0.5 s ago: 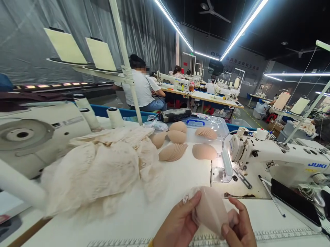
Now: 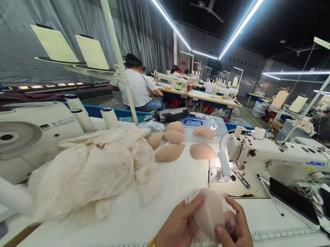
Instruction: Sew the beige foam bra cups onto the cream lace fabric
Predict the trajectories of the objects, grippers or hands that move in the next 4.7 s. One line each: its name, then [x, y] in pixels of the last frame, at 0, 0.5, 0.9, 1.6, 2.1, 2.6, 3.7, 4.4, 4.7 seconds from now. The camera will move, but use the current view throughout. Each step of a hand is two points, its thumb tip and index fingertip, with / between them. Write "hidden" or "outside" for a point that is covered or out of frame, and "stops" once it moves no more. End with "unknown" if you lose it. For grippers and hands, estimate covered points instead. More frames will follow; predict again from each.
cream lace fabric piece: [207, 214] [220, 203] [223, 208] [222, 207] [224, 196] [223, 195] [225, 183] [223, 187] [225, 186]
beige foam bra cup: [210, 215] [221, 196] [222, 190] [221, 190] [224, 185] [223, 185] [223, 181] [223, 184] [224, 185]
left hand: [206, 192]/[209, 196] [200, 213]/[209, 222] [201, 202]/[206, 206] [203, 199]/[208, 205] [206, 188]/[210, 193] [208, 184]/[212, 191] [220, 177]/[229, 180] [212, 201]/[219, 191] [211, 197]/[215, 192]
right hand: [218, 227]/[222, 197] [226, 195]/[222, 200] [234, 186]/[224, 190] [233, 185]/[223, 188] [230, 186]/[223, 187] [229, 194]/[226, 200] [238, 180]/[230, 178] [224, 194]/[223, 181] [235, 180]/[232, 183]

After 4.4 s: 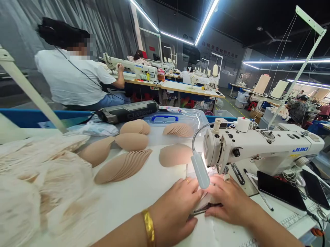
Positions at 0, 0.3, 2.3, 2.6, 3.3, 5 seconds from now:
cream lace fabric piece: [205, 196] [209, 194] [207, 190] [206, 189] [202, 196] outside
left hand: [192, 219]/[201, 203] [190, 214]/[196, 206] unknown
right hand: [207, 205]/[205, 189] [220, 183]/[217, 187] [220, 181]/[218, 187] [221, 185]/[214, 188] [217, 191]/[211, 196] outside

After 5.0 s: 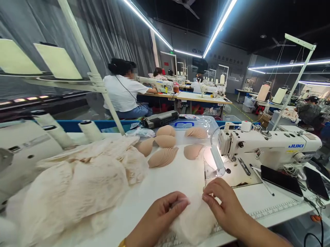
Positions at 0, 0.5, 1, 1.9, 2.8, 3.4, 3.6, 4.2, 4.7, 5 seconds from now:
cream lace fabric piece: [194, 218] [189, 194] [196, 207] [194, 173] [196, 167] [195, 166] [195, 164] [197, 163] [197, 162] [195, 184]
beige foam bra cup: [194, 151] [194, 151] [188, 186] [191, 170] [212, 185] [213, 185] [213, 184] [213, 186] [211, 180] [200, 185]
left hand: [189, 201]/[185, 211] [200, 148]/[198, 144] [187, 173]/[184, 169] unknown
right hand: [205, 197]/[205, 204] [205, 174]/[208, 182] [212, 170]/[207, 184] [212, 180]/[206, 184] [225, 179]/[218, 182] [226, 180]/[222, 184] [224, 178]/[223, 183] [226, 179]/[222, 182] [221, 179]/[217, 180] [206, 186]/[209, 174]

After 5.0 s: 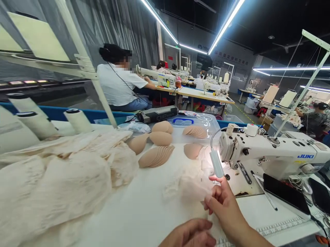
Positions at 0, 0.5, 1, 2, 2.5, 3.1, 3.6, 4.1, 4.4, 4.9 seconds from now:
cream lace fabric piece: [190, 192] [195, 221] [198, 218] [218, 212] [219, 215] [217, 214] [214, 206] [214, 201] [213, 194] [214, 193]
beige foam bra cup: [195, 191] [200, 221] [201, 216] [216, 204] [216, 197] [215, 195] [214, 188] [214, 186] stops
right hand: [202, 196]/[207, 180] [215, 204]/[210, 185] [210, 214]/[214, 185] [219, 201]/[214, 195] [225, 185]/[217, 192] [225, 184]/[215, 188] [227, 182]/[218, 186] [230, 184]/[224, 190] [231, 179]/[225, 182] [232, 177]/[228, 183]

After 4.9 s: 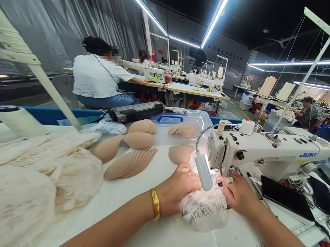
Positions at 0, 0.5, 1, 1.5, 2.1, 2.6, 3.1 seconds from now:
cream lace fabric piece: [205, 204] [207, 193] stops
left hand: [197, 200]/[201, 201] [196, 225]/[196, 205] [186, 206]/[193, 206] [189, 194]/[211, 190] [192, 193]/[202, 193] [194, 194]/[198, 195] [192, 191]/[197, 194]
right hand: [227, 184]/[222, 191] [220, 189]/[214, 194] [222, 190]/[218, 196] [215, 190]/[212, 190] [222, 183]/[218, 183] stops

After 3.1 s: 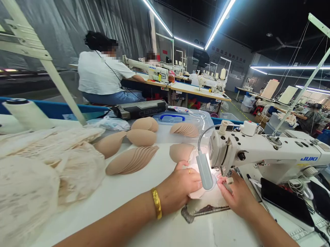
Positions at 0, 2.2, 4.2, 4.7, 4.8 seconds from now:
cream lace fabric piece: [207, 192] [195, 193] hidden hidden hidden
beige foam bra cup: [207, 190] [196, 193] hidden hidden hidden
left hand: [191, 191]/[196, 194] [184, 203]/[185, 208] unknown
right hand: [222, 183]/[218, 184] [216, 191]/[212, 194] unknown

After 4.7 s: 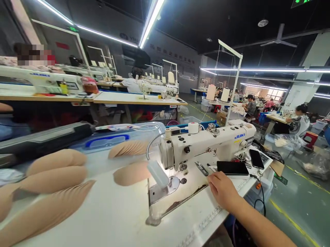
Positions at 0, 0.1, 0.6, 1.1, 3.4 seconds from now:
metal thread snips: [202, 169] [202, 169] [168, 218] [166, 232] [205, 184]
right hand: [211, 183]/[205, 179] [204, 180]/[200, 172] [183, 218]/[180, 220] [174, 227]/[180, 234] [160, 196]/[155, 213]

